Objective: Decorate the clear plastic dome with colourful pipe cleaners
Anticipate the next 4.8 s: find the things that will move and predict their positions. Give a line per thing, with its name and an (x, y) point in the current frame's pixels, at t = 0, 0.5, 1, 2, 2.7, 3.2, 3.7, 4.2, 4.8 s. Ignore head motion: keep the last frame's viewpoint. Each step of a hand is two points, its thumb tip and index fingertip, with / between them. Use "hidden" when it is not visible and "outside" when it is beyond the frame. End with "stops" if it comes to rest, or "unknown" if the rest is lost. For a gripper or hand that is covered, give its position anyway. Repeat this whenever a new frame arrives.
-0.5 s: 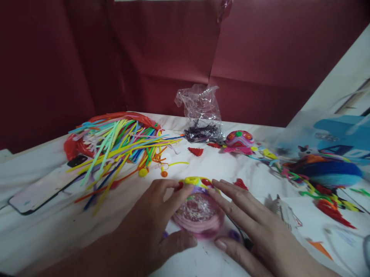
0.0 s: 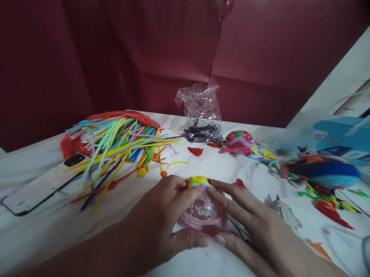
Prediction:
clear plastic dome decorated with pink, purple and yellow pipe cleaners: (201, 206) (208, 207) (210, 212) (212, 212) (208, 213) stops
left hand: (210, 246)/(204, 192) (220, 233)/(212, 191) (194, 203)/(198, 185) (188, 208)/(194, 190) (191, 201)/(196, 185) (189, 204)/(195, 180) (189, 205)/(201, 184) stops
right hand: (220, 228)/(207, 190) (226, 213)/(212, 191) (233, 218)/(216, 201) (228, 220)/(213, 203) (222, 204)/(220, 211) (221, 203)/(236, 212) (228, 211)/(237, 214) (241, 217)/(239, 218) (224, 205)/(238, 215)

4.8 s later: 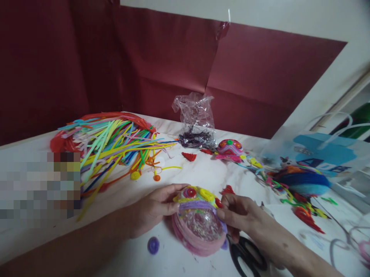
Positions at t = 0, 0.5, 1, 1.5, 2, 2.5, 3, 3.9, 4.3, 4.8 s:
clear plastic dome decorated with pink, purple and yellow pipe cleaners: (199, 220) (199, 223) (199, 227) (200, 227) (198, 224) (199, 226) (193, 207) (190, 207) (187, 214) (182, 249)
left hand: (184, 209)/(194, 190) (186, 213)/(195, 192) (186, 218)/(195, 195) (186, 216)/(194, 192) (186, 214)/(194, 192) (184, 220)/(194, 194) (182, 202)/(190, 180) (175, 200)/(188, 181) (174, 185)/(182, 178) (186, 198)/(189, 198)
right hand: (214, 209)/(226, 219) (212, 214)/(219, 219) (211, 223)/(221, 225) (218, 223)/(228, 226) (213, 218)/(222, 220) (213, 219)/(207, 207) (204, 205)/(201, 192) (210, 210)/(203, 189) (207, 210)/(207, 185) outside/(187, 213)

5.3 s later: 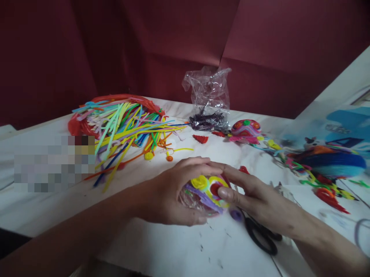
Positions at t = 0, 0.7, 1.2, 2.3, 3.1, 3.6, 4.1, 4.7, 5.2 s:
clear plastic dome decorated with pink, purple and yellow pipe cleaners: (203, 194) (206, 188) (205, 185) (211, 183) (211, 184) (209, 183) (210, 182) (216, 181) (221, 180)
left hand: (209, 223)/(223, 173) (202, 192)/(222, 173) (203, 191)/(217, 165) (210, 190)/(222, 165) (210, 190)/(221, 164) (208, 182)/(213, 156) (210, 180)/(212, 155) (221, 175)/(214, 157) (226, 178)/(219, 157)
right hand: (214, 186)/(201, 164) (210, 191)/(201, 163) (213, 192)/(201, 167) (226, 192)/(206, 162) (222, 196)/(206, 162) (240, 185)/(231, 171) (237, 202)/(216, 181) (227, 208)/(217, 182) (234, 216)/(217, 184)

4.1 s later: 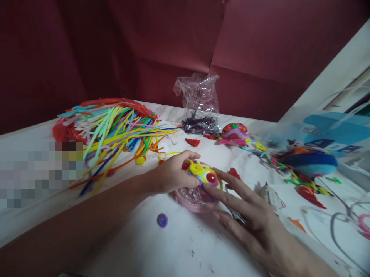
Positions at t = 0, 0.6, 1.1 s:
clear plastic dome decorated with pink, purple and yellow pipe cleaners: (198, 185) (204, 184) (209, 183)
left hand: (198, 184)/(201, 159) (208, 179)/(203, 161) (213, 181)/(208, 160)
right hand: (222, 204)/(203, 185) (213, 210)/(204, 186) (221, 218)/(205, 187)

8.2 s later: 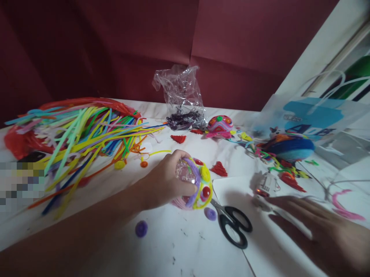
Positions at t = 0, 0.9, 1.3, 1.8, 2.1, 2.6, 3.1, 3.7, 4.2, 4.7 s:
black-handled scissors: (226, 216) (243, 221) (228, 216) (225, 207) (227, 207) (225, 205) (226, 206) (227, 206) (225, 205) (223, 205)
left hand: (195, 188)/(193, 163) (195, 190)/(194, 164) (195, 191)/(194, 164) (197, 192)/(195, 164) (197, 193)/(195, 164) (201, 205)/(198, 164) stops

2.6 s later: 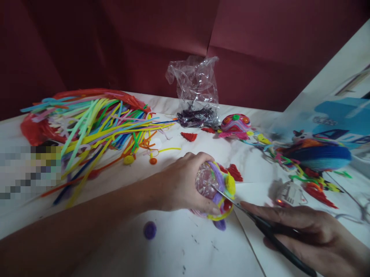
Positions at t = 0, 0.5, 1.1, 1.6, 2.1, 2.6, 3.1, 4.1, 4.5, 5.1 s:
clear plastic dome decorated with pink, purple and yellow pipe cleaners: (212, 190) (212, 190) (213, 190) (212, 190) (212, 191) (212, 190) (210, 184) stops
black-handled scissors: (260, 224) (260, 224) (261, 224) (260, 223) (257, 223) (253, 219) (250, 213) (255, 221) (267, 232) (255, 225)
left hand: (224, 216)/(217, 166) (222, 213)/(218, 166) (221, 214)/(219, 168) (222, 215)/(219, 168) (223, 216)/(220, 168) (222, 213)/(218, 167) (221, 196)/(206, 162) (222, 194)/(204, 165) (224, 195)/(202, 162) (221, 198)/(202, 165)
right hand: (262, 235)/(247, 205) (259, 235)/(244, 205) (259, 232)/(240, 202) (259, 232)/(240, 204) (260, 240)/(239, 211) (271, 235)/(236, 208) (258, 224)/(232, 204) (254, 219)/(251, 249) (271, 237)/(240, 214) (259, 230)/(257, 252)

